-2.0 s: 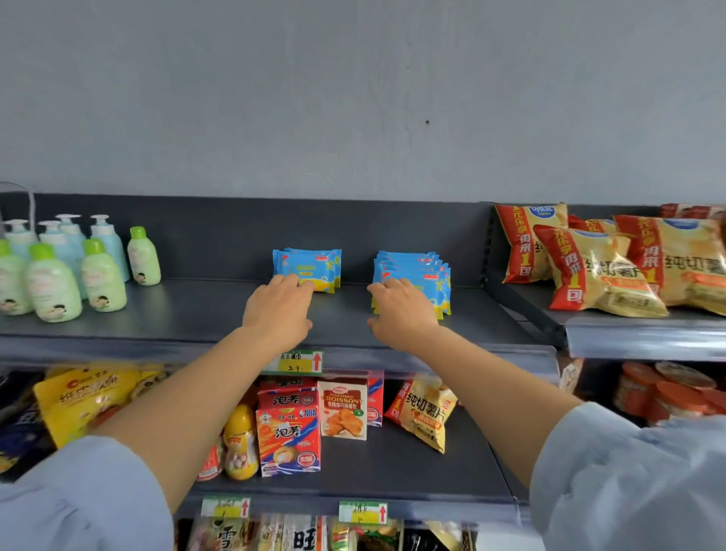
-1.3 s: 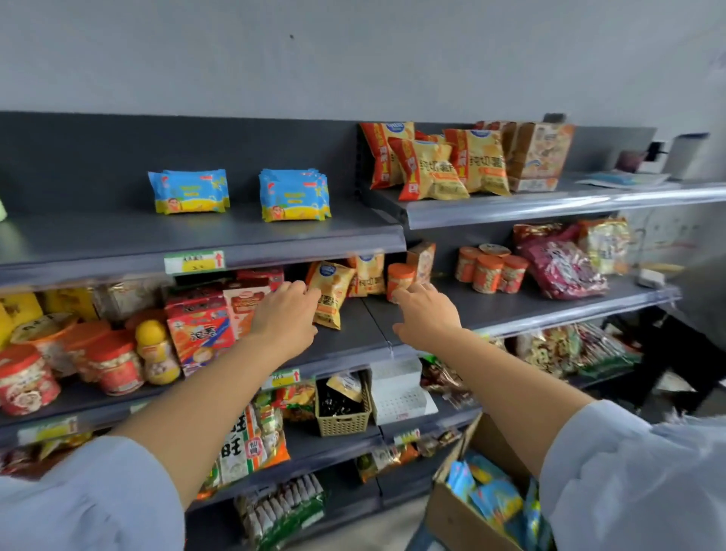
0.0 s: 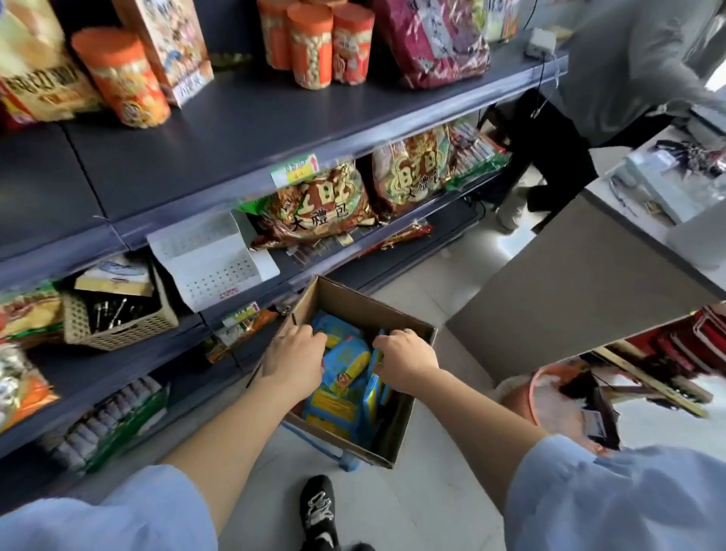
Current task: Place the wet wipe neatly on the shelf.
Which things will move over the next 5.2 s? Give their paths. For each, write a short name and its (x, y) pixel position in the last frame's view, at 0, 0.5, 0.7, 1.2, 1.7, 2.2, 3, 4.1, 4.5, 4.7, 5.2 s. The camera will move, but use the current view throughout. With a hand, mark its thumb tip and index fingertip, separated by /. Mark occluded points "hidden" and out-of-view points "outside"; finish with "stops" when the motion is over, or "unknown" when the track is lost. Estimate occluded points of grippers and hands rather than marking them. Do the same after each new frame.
blue and yellow wet wipe pack: (346, 364) (346, 364) (346, 364) (339, 363) (335, 354) (324, 350) (36, 395) hidden hidden hidden hidden
blue and yellow wet wipe pack: (372, 392) (374, 358) (382, 378) (366, 370) (360, 365) (357, 351) (179, 311) hidden hidden outside outside
left hand: (323, 359)/(321, 342) (327, 365)/(331, 347) (326, 365)/(328, 339) (335, 355)/(330, 354) (322, 343)/(320, 336) (306, 342)/(311, 335) outside unknown
right hand: (374, 362)/(374, 344) (376, 382)/(382, 358) (377, 354)/(384, 340) (370, 352)/(383, 336) (348, 367)/(365, 367) (368, 351)/(368, 340) (184, 295)/(166, 288) unknown

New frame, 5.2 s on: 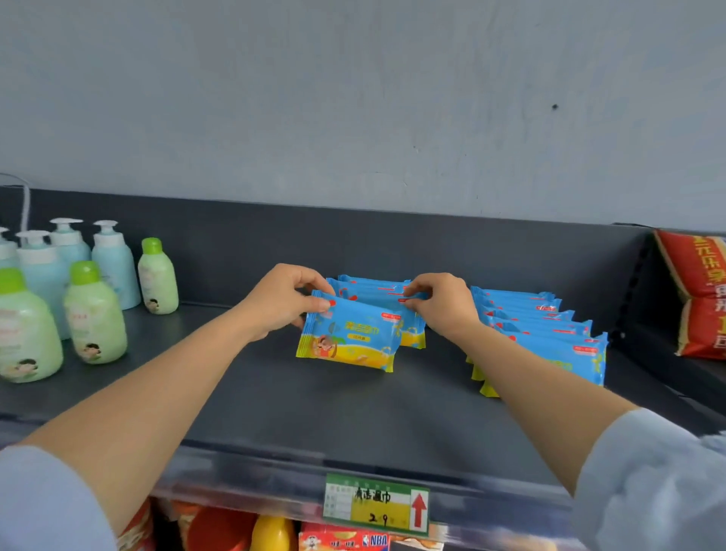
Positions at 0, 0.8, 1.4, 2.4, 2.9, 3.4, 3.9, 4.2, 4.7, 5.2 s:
blue and yellow wet wipe pack: (351, 334) (361, 322) (362, 323) (367, 310) stops
blue and yellow wet wipe pack: (399, 314) (408, 321) (411, 323) (381, 296) stops
left hand: (328, 307)/(332, 301) (331, 291)/(327, 297) (338, 294)/(338, 290) (476, 330)/(479, 307) outside outside outside outside outside outside
right hand: (406, 298)/(405, 295) (411, 299)/(405, 289) (415, 309)/(405, 287) (530, 361)/(531, 324) outside unknown

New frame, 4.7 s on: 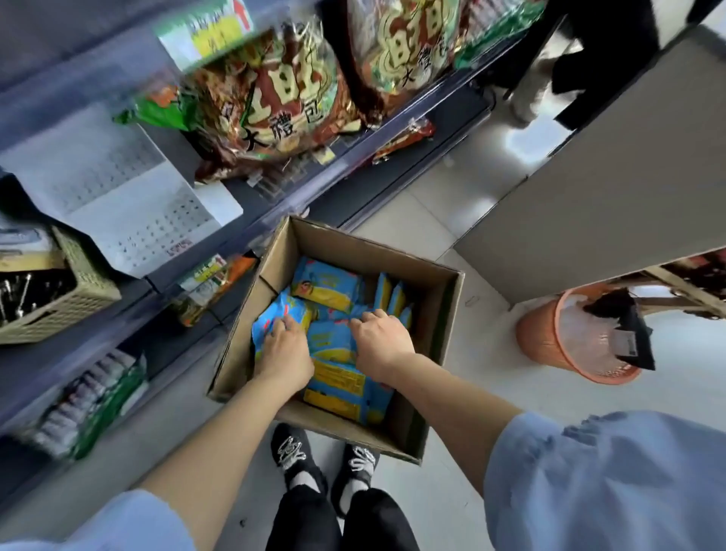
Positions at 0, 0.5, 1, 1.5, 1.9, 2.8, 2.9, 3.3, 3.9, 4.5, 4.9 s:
blue and yellow wet wipe pack: (284, 318) (304, 322) (301, 303) (86, 301) hidden hidden hidden hidden hidden hidden hidden
blue and yellow wet wipe pack: (332, 340) (326, 343) (333, 335) (234, 311) outside hidden hidden hidden hidden hidden hidden
left hand: (308, 356)/(281, 311) (290, 348)/(286, 341) (276, 320)/(276, 305) (19, 305)/(6, 283) unknown
right hand: (356, 343)/(352, 321) (344, 329)/(344, 311) (345, 316)/(335, 306) (230, 283)/(225, 263) outside unknown

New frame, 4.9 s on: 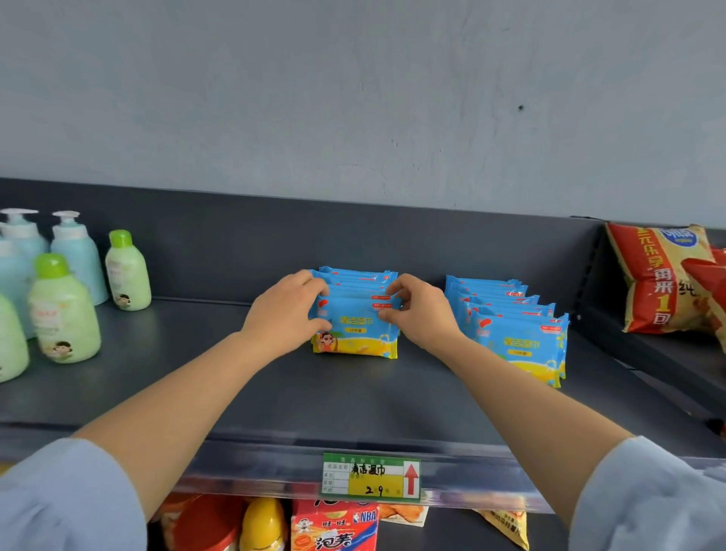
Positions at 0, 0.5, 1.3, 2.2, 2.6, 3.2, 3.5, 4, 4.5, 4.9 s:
left hand: (335, 320)/(327, 291) (330, 312)/(324, 284) (380, 319)/(380, 287) outside outside outside outside outside outside outside
right hand: (379, 310)/(387, 294) (382, 310)/(387, 294) (428, 327)/(437, 293) outside outside outside outside outside outside outside

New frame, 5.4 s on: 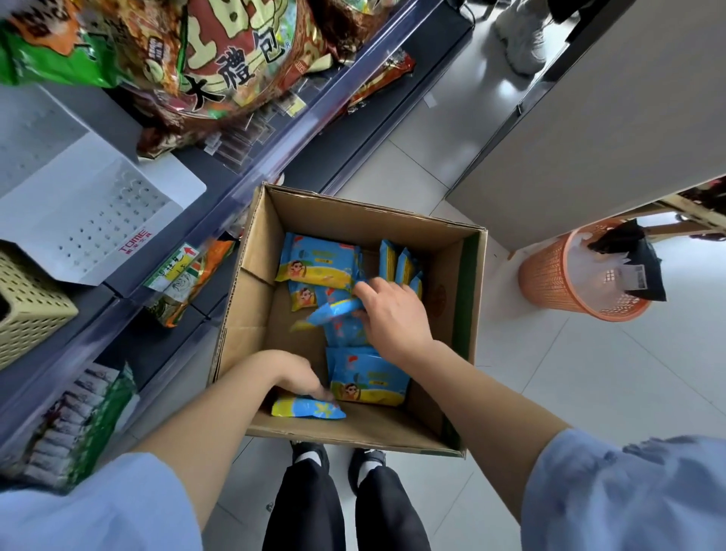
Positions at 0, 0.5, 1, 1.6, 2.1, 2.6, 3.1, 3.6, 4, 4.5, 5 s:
blue and yellow wet wipe pack: (309, 408) (341, 396) outside hidden hidden hidden hidden hidden hidden hidden hidden
blue and yellow wet wipe pack: (329, 312) (357, 284) (240, 270) hidden hidden hidden hidden hidden hidden hidden hidden
left hand: (339, 392)/(306, 374) (336, 370)/(326, 350) (137, 402)/(123, 342) unknown
right hand: (358, 310)/(359, 295) (371, 287)/(377, 265) (268, 256)/(271, 218) unknown

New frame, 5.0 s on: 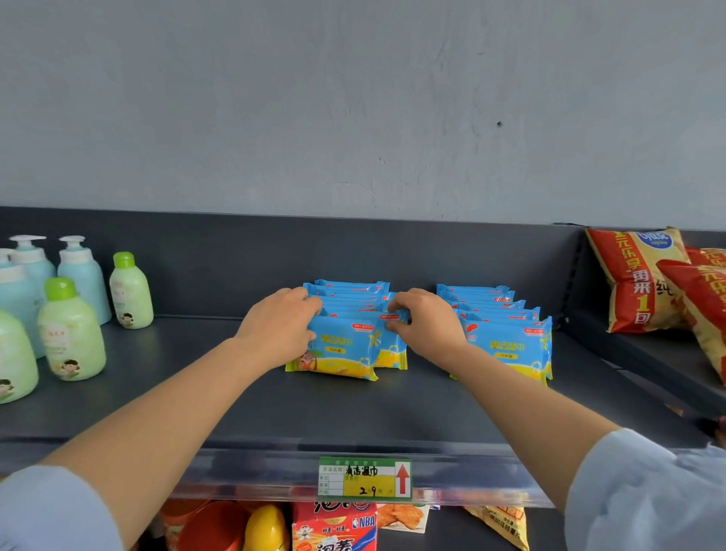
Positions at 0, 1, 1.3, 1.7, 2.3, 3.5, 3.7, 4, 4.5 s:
blue and yellow wet wipe pack: (337, 347) (314, 371) (314, 371) (314, 371) hidden hidden hidden hidden hidden
left hand: (320, 325)/(323, 301) (346, 328)/(332, 289) (365, 329)/(359, 298) (452, 365)/(449, 330) outside outside outside outside outside
right hand: (386, 318)/(389, 306) (404, 332)/(404, 301) (429, 343)/(434, 310) (532, 393)/(539, 355) outside outside outside outside outside

